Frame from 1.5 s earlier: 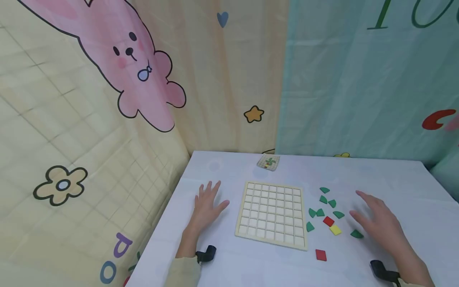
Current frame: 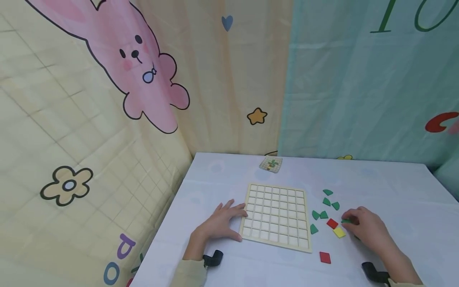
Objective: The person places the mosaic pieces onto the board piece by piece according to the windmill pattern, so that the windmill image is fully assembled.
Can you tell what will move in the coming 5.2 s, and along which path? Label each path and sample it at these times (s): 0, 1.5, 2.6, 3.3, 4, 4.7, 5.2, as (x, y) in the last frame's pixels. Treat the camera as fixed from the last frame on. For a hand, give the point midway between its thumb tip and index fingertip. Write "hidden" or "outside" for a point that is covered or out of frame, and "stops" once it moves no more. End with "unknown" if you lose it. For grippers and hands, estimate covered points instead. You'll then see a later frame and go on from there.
green quarter-circle tile: (346, 221) (339, 215) (310, 203) (293, 196) (280, 195) (276, 195) (276, 196)
left hand: (244, 230) (250, 222) (250, 220) unknown
right hand: (343, 224) (338, 216) (309, 201) (293, 195) (279, 194) (275, 195) (275, 195)

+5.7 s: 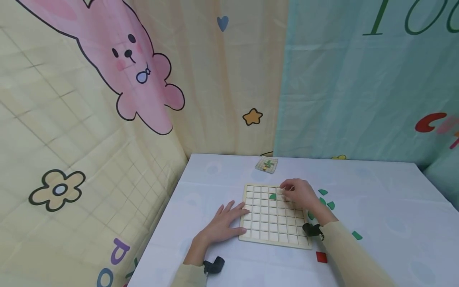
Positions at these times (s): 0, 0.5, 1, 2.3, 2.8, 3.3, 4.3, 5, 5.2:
green quarter-circle tile: (323, 192) hidden hidden (322, 191) (324, 190) (322, 191) (305, 191) (290, 192) (286, 192)
right hand: (281, 191) (300, 188) (318, 188) (322, 195) (325, 191) (322, 191) (305, 190) (290, 190) (284, 191)

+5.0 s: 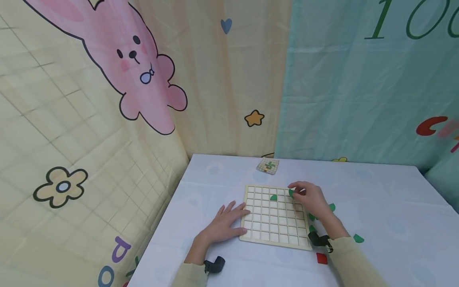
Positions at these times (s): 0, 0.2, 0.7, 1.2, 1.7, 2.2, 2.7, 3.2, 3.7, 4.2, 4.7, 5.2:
green quarter-circle tile: (291, 193) (286, 193) (278, 197) (275, 202) stops
right hand: (291, 191) (285, 192) (277, 196) (273, 202) (272, 203) (273, 204) (284, 199) (301, 197) (317, 198) (322, 203) stops

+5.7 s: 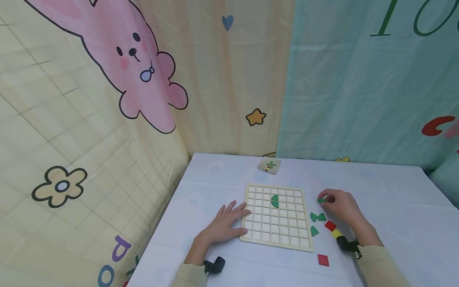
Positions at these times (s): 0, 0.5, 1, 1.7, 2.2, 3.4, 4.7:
green quarter-circle tile: (321, 200) (318, 199) (314, 197) (305, 199) (299, 201) (291, 203) (283, 205)
right hand: (319, 203) (318, 199) (312, 198) (304, 198) (298, 198) (291, 201) (282, 204)

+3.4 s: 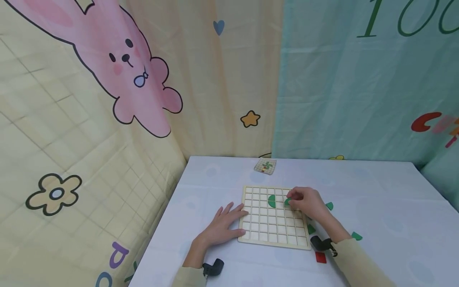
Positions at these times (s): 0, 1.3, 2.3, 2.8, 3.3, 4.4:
right hand: (287, 201) (279, 204) (296, 198) (308, 194) (318, 195) (330, 207)

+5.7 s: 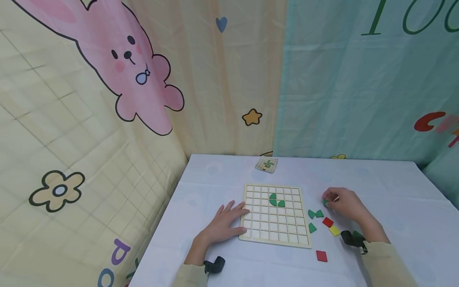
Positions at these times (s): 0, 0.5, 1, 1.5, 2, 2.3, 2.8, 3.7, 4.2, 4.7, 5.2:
green quarter-circle tile: (326, 203) (322, 201) (316, 199) (311, 199) (303, 199) (300, 199) (295, 201) (289, 204) stops
right hand: (324, 204) (321, 201) (315, 200) (310, 199) (303, 199) (300, 199) (295, 201) (290, 205) (289, 205) (290, 205) (293, 202)

